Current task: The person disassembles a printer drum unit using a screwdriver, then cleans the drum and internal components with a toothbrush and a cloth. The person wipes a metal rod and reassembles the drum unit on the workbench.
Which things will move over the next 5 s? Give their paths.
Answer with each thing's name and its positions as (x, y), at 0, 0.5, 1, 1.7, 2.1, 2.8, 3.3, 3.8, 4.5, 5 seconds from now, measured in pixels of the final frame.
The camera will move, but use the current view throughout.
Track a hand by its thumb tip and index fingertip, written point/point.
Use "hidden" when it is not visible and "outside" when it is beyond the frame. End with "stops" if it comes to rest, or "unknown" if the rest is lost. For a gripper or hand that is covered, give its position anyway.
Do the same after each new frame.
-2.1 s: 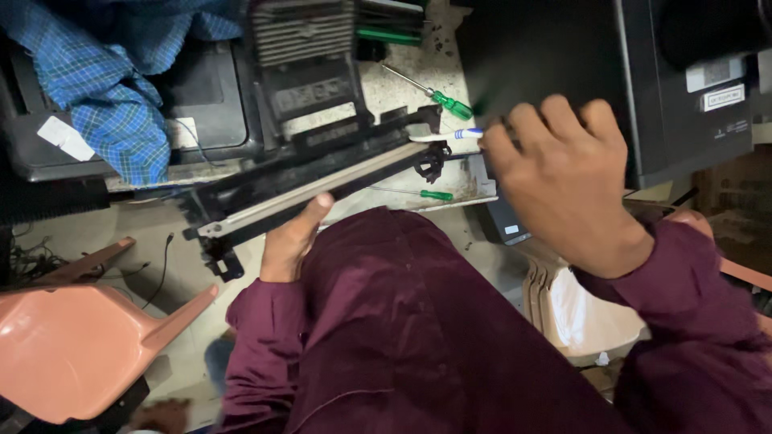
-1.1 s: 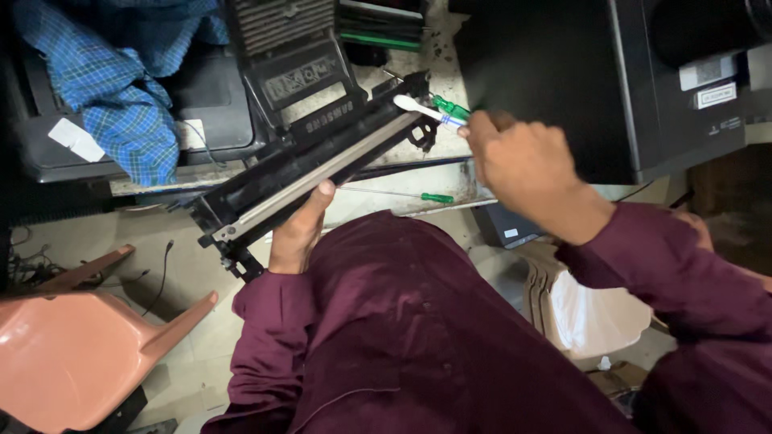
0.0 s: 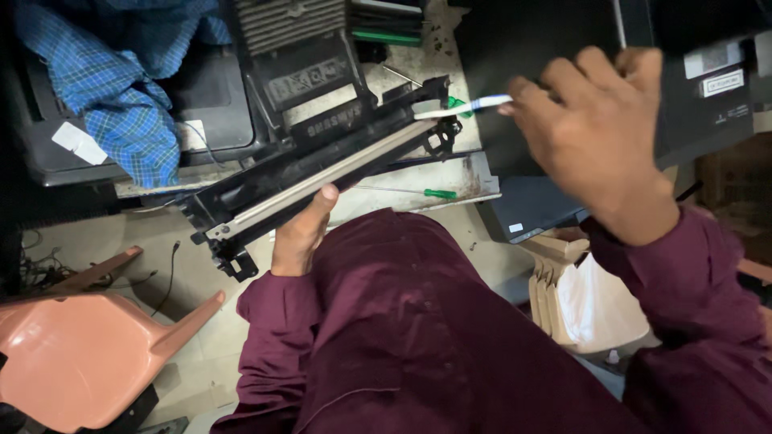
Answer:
black printer cartridge unit with handle: (328, 166) (336, 166) (385, 188) (358, 151) (361, 144) (360, 139) (358, 137) (364, 143) stops
white and blue toothbrush: (470, 106) (550, 59) (509, 160) (437, 207) (388, 203) stops
left hand: (334, 188)/(323, 158) (339, 185)/(337, 157) (374, 199)/(378, 183) (358, 164)/(354, 156) (361, 155)/(348, 145) (361, 153)/(366, 163) (369, 155)/(378, 164) (369, 162)/(376, 163) (354, 190)/(359, 181) (308, 207)/(310, 197)
right hand: (511, 103)/(523, 92) (599, 81)/(611, 69) (496, 185)/(491, 190) (450, 216)/(444, 205) (436, 182)/(432, 175) (431, 155)/(438, 135) (385, 74)/(392, 49) (437, 69)/(406, 92) (419, 30)/(420, 18) (417, 25)/(412, 10)

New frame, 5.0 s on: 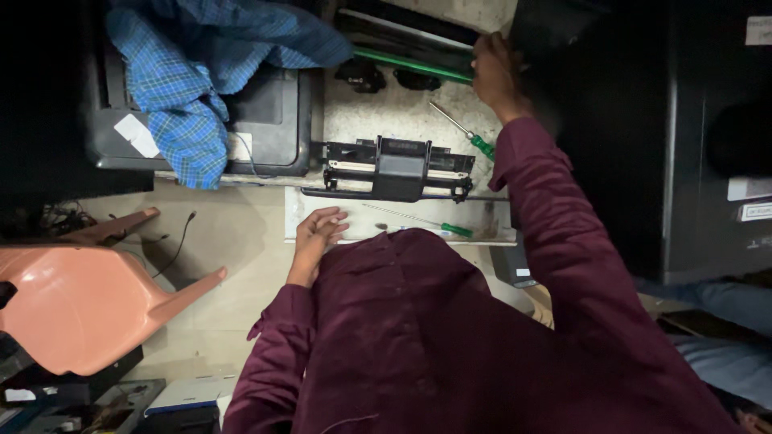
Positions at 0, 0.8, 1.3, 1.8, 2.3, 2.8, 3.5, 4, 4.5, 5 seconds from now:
black roller rod with metal tips: (413, 24) (483, 98) (407, 219) (262, 219) (267, 181) (384, 192) (402, 232) (434, 211) (469, 268) (481, 238)
blue checked cloth: (187, 75) (187, 75) (187, 75) (173, 85) (385, 109) (355, 229) (501, 86) (389, 217) (515, 113) (386, 252)
left hand: (334, 219)/(337, 208) (347, 214)/(352, 204) (355, 263)/(366, 264) (271, 276)/(282, 288) (272, 250)/(278, 270) (347, 273)/(344, 288) (356, 303)/(344, 311) (377, 301)/(368, 291) (390, 348)/(377, 361) (374, 316)/(365, 356)
right hand: (478, 63)/(478, 48) (573, 125)/(568, 111) (456, 183)/(446, 175) (162, 73)/outside (407, 134)/(401, 85) (336, 242)/(341, 238) (609, 38)/(693, 3) (378, 232)/(387, 237) (553, 113)/(568, 110) (388, 313)/(400, 299)

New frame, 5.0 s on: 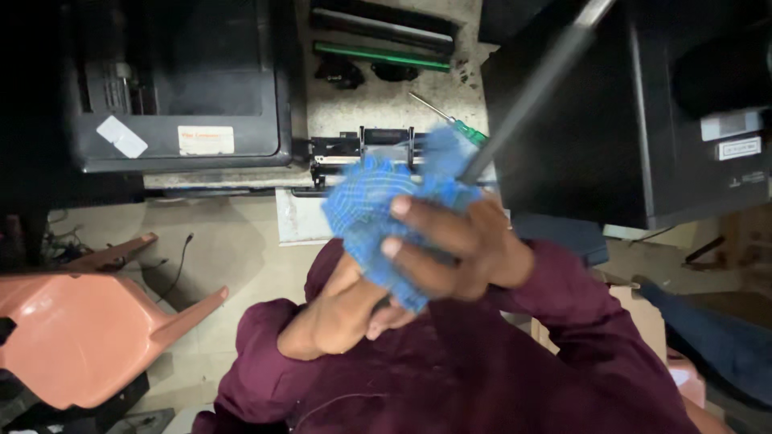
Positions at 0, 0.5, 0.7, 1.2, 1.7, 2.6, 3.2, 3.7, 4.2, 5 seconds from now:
black roller rod with metal tips: (480, 163) (399, 176) (393, 167) (409, 119) (438, 96) (405, 45) (407, 129) (424, 121) (422, 96) (400, 129)
blue checked cloth: (392, 211) (425, 86) (444, 91) outside (402, 143) (385, 129) (469, 55) outside (384, 192) outside
left hand: (390, 255)/(387, 300) (379, 203)/(373, 243) (377, 185)/(380, 221) (366, 172)/(369, 191) (383, 175)/(386, 198) (367, 152)/(376, 178) (382, 176)/(385, 208) (386, 192)/(385, 204) (370, 176)/(374, 201) (355, 201)/(368, 234)
right hand: (403, 260)/(413, 240) (408, 98)/(425, 86) (416, 89)/(429, 87) outside (394, 148)/(393, 135) (390, 141)/(395, 111) (426, 48)/(447, 40) outside (367, 174)/(367, 165) outside

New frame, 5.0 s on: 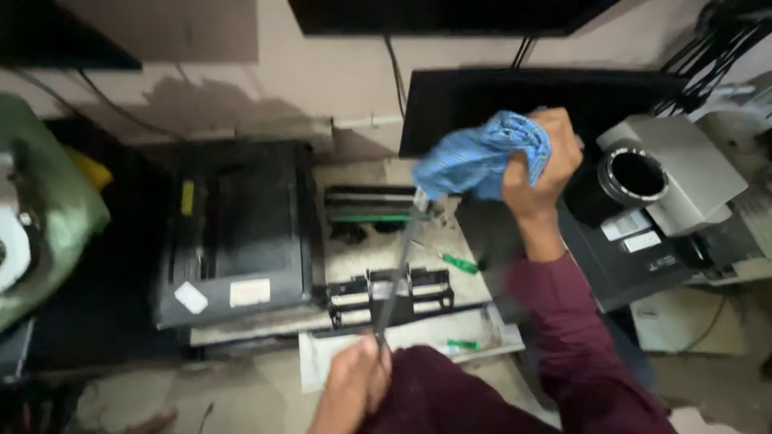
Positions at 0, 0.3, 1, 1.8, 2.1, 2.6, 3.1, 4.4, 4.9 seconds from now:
black roller rod with metal tips: (398, 275) (404, 258) (406, 295) (397, 299) (396, 289) (397, 253) (401, 266) (433, 296) (393, 314)
blue checked cloth: (485, 157) (369, 303) (411, 205) (398, 233) (421, 198) (377, 290) (416, 217) (483, 140) (385, 288)
left hand: (371, 330)/(385, 358) (373, 328)/(375, 351) (389, 327)/(389, 359) (385, 315)/(393, 345) (379, 331)/(388, 359) (383, 313)/(392, 339) (389, 298)/(394, 310) (393, 352)/(395, 388) (374, 312)/(389, 330)
right hand: (524, 139)/(526, 122) (367, 311)/(363, 309) (409, 198)/(418, 195) (392, 228)/(399, 225) (427, 181)/(431, 171) (380, 290)/(384, 284) (406, 215)/(416, 212) (485, 138)/(495, 128) (380, 289)/(376, 282)

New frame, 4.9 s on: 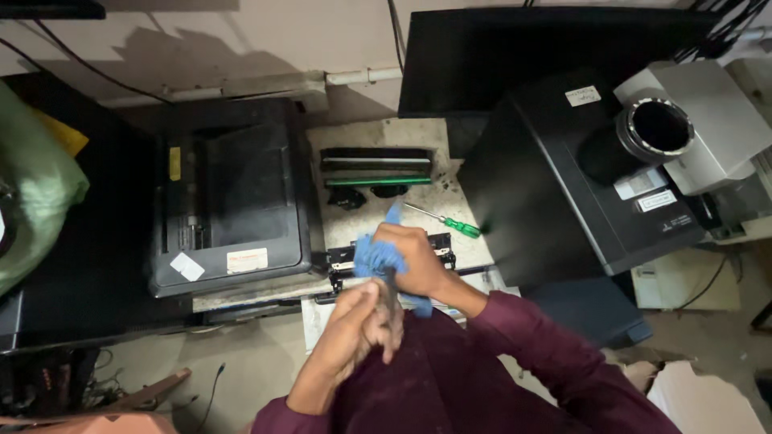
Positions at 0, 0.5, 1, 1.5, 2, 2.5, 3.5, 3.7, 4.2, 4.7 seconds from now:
black roller rod with metal tips: (390, 283) (421, 212) (412, 225) (424, 220) (425, 224) (436, 213) (422, 224) (424, 229) (409, 253) (390, 236)
blue checked cloth: (381, 256) (405, 259) (401, 267) (402, 247) (403, 249) (410, 242) (430, 242) (425, 249) (443, 229) (389, 239)
left hand: (370, 281)/(386, 299) (363, 276)/(355, 274) (368, 276)/(355, 264) (379, 295)/(380, 280) (361, 273)/(345, 253) (356, 275)/(349, 263) (366, 292)/(358, 283) (373, 289)/(364, 284) (385, 311)/(370, 314) (372, 294)/(382, 302)
right hand: (376, 256)/(372, 249) (403, 233)/(397, 232) (398, 250)/(383, 259) (420, 228)/(420, 235) (414, 232)/(410, 238) (433, 226)/(423, 232) (449, 214)/(438, 215) (440, 222)/(431, 218) (465, 209)/(459, 211) (379, 289)/(368, 274)

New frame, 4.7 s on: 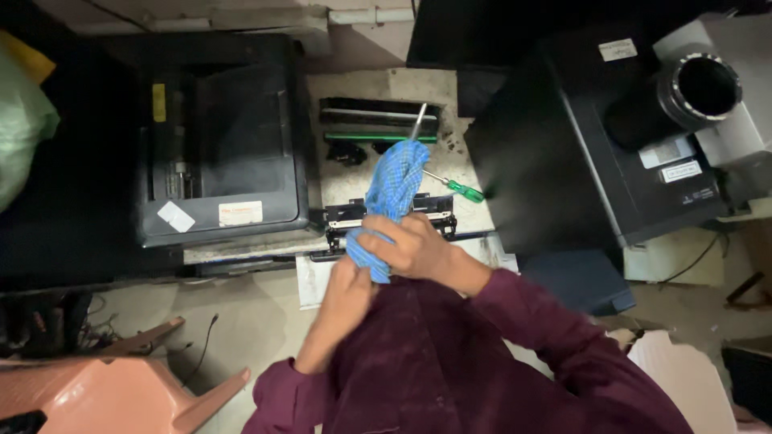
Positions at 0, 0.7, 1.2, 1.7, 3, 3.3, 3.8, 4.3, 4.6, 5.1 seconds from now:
black roller rod with metal tips: (388, 199) (398, 230) (388, 216) (391, 253) (413, 232) (414, 218) (399, 208) (400, 221) (363, 187) (410, 211)
blue checked cloth: (388, 203) (429, 142) (465, 121) (427, 171) (413, 96) (502, 70) (375, 187) (447, 93) (450, 112) (390, 135)
left hand: (368, 259)/(378, 267) (386, 271)/(388, 296) (368, 265)/(353, 271) (387, 276)/(381, 277) (397, 299)/(389, 338) (371, 315)/(371, 347) (377, 277)/(380, 310) (371, 273)/(372, 305) (354, 216)/(360, 247) (395, 230)/(394, 265)
right hand: (375, 255)/(365, 239) (406, 191)/(402, 185) (438, 179)/(422, 148) (397, 221)/(394, 213) (414, 139)/(418, 137) (513, 66)/(515, 40) (377, 233)/(378, 229) (431, 105)/(434, 101) (453, 119)/(454, 100) (395, 168)/(402, 165)

